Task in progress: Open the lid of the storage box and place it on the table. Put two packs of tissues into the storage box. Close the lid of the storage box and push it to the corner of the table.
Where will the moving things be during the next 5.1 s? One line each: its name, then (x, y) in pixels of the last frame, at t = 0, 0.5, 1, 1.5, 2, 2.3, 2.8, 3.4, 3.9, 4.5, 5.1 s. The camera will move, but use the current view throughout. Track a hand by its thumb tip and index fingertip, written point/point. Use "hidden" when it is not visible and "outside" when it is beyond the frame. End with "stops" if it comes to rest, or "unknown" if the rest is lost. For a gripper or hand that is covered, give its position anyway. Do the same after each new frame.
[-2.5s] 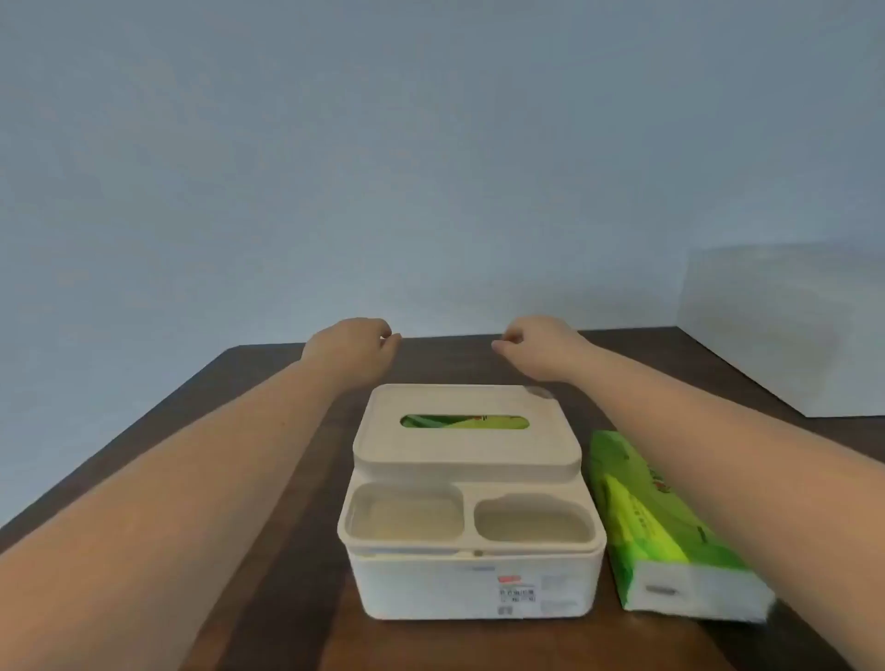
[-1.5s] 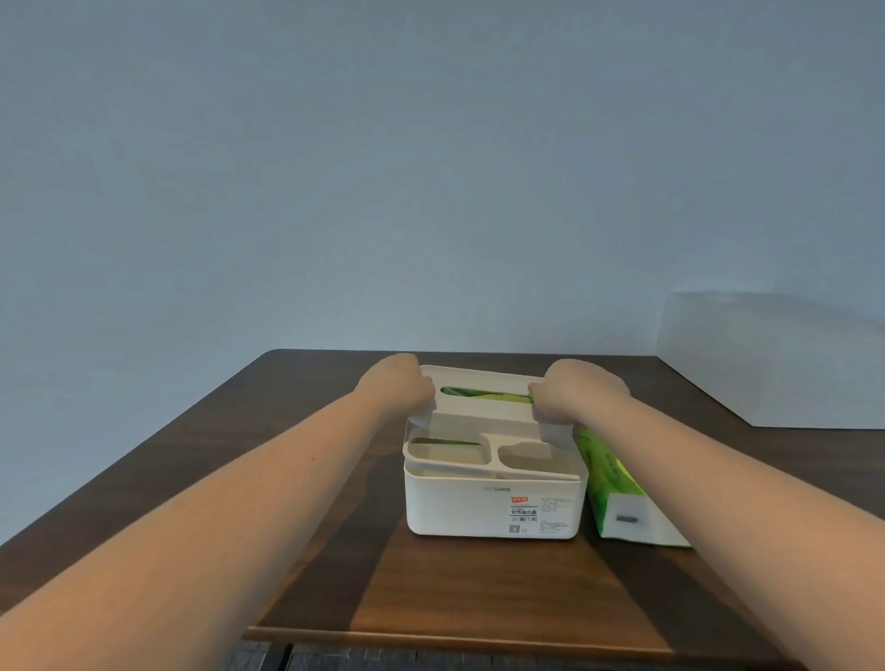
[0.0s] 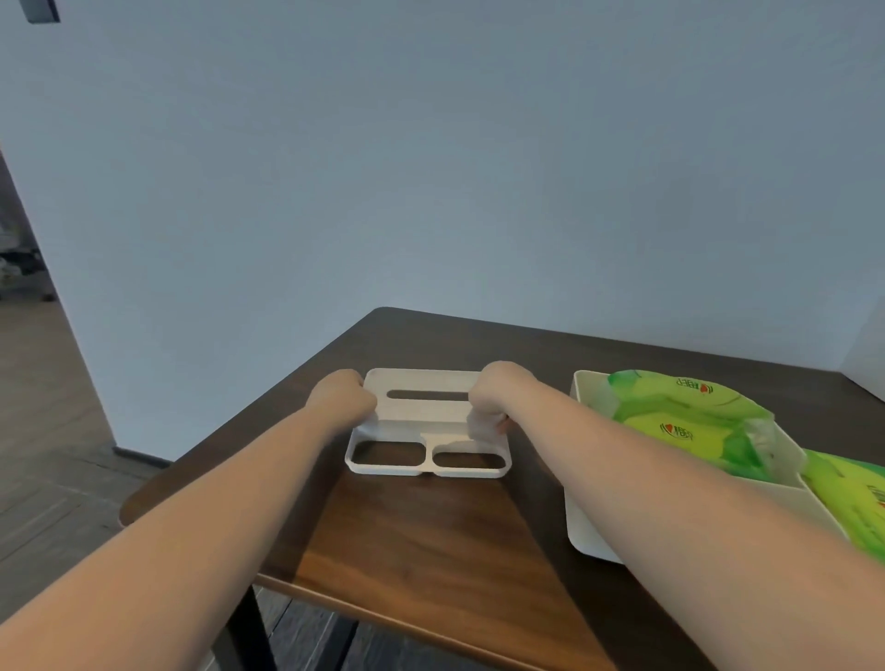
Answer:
white slotted storage box lid: (429, 422) (433, 424) (476, 428) (476, 428) (476, 428) (476, 428) (476, 428) (476, 428) (476, 428) (440, 430) (445, 405)
flat crumpled green tissue pack: (687, 419) (687, 419) (687, 419) (715, 432) (693, 321) (657, 359) (631, 379) stops
full green tissue pack: (850, 501) (850, 501) (850, 501) (850, 501) (871, 532) (854, 476) (801, 355) (705, 426) (662, 435) (668, 417) (668, 417)
left hand: (350, 404)/(354, 402) (381, 377)/(379, 374) (581, 361)/(567, 350) (640, 417)/(627, 394) (580, 300)/(578, 308) (552, 339)/(551, 345) (544, 364)/(543, 364) (503, 374)/(504, 376) (457, 379)/(457, 379) (378, 392)/(363, 378) (396, 376)/(380, 368)
right hand: (490, 403)/(493, 412) (498, 388)/(504, 401) (673, 341)/(670, 349) (803, 486)/(826, 451) (802, 484)/(805, 434) (799, 444)/(804, 387) (764, 339)/(770, 263) (675, 435)/(601, 344) (634, 451)/(589, 400) (504, 372)/(495, 357) (481, 388)/(494, 361)

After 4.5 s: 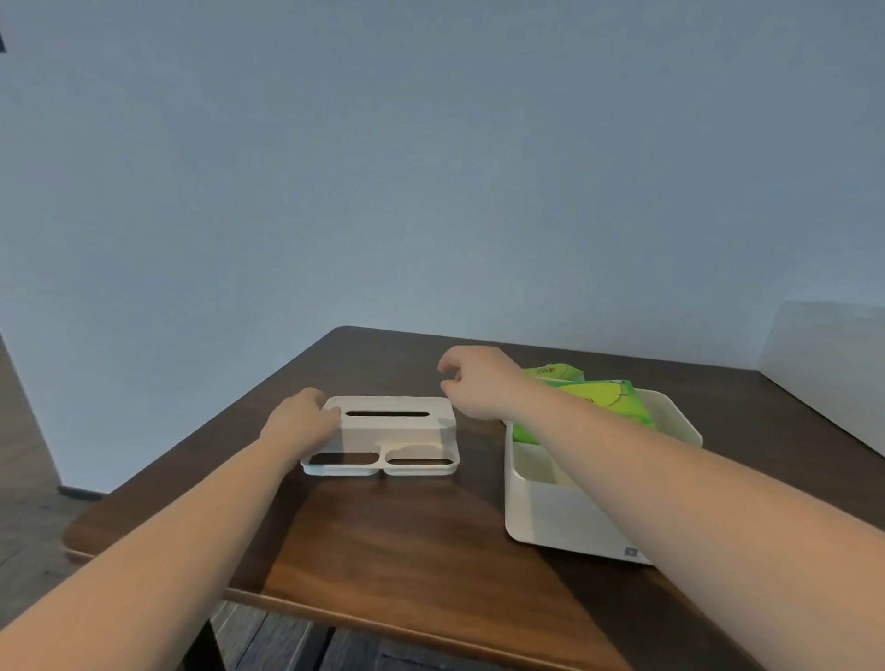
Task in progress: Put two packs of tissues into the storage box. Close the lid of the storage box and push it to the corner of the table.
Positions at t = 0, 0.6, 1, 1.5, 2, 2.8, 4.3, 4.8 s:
white slotted storage box lid: (383, 434) (382, 410) (472, 377) (630, 422) (648, 437) (632, 436) (653, 464) (691, 478)
full green tissue pack: (592, 408) (592, 408) (592, 408) (592, 408) (592, 408) (592, 408) (601, 411) (613, 416)
left hand: (332, 406)/(317, 393) (348, 389)/(333, 383) (407, 351)/(394, 342) (506, 392)/(508, 387) (515, 410)/(528, 404) (518, 395)/(521, 371) (520, 434)/(531, 449) (511, 453)/(514, 481)
right hand: (446, 380)/(440, 367) (427, 397)/(442, 372) (521, 345)/(526, 350) (661, 403)/(668, 413) (663, 407)/(664, 414) (645, 397)/(649, 385) (678, 416)/(680, 434) (678, 482)/(674, 493)

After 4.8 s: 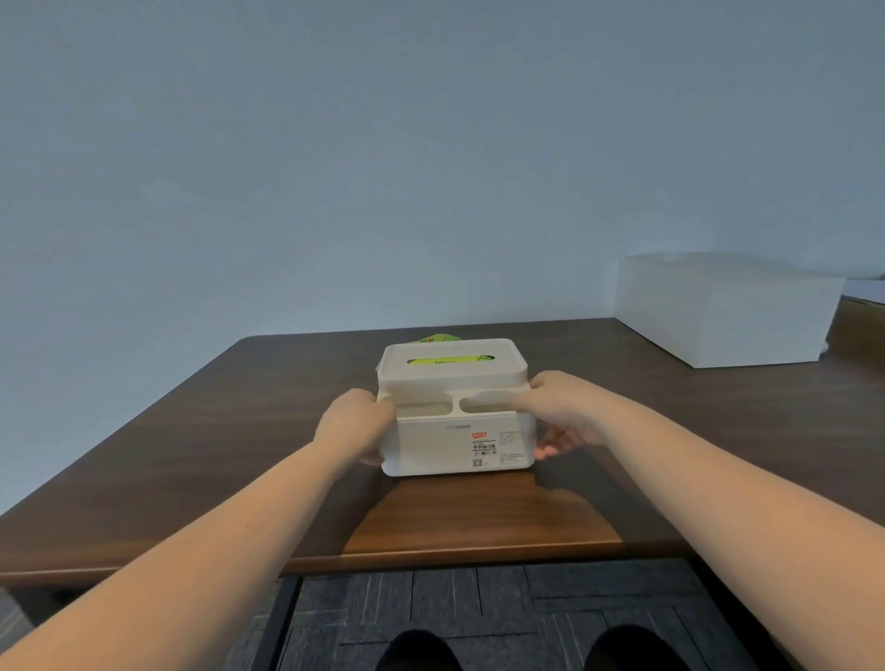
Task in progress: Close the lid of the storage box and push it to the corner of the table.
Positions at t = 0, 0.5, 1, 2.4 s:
white slotted storage box lid: (454, 378) (516, 362) (582, 312) (599, 292)
white storage box: (456, 432) (521, 414) (586, 350) (601, 321)
full green tissue pack: (451, 360) (509, 344) (576, 300) (593, 284)
left hand: (379, 407)/(383, 429) (449, 384)/(449, 403) (530, 331)/(532, 339) (553, 326)/(558, 343)
right hand: (504, 401)/(509, 412) (583, 417)/(581, 402) (639, 329)/(630, 331) (652, 309)/(648, 311)

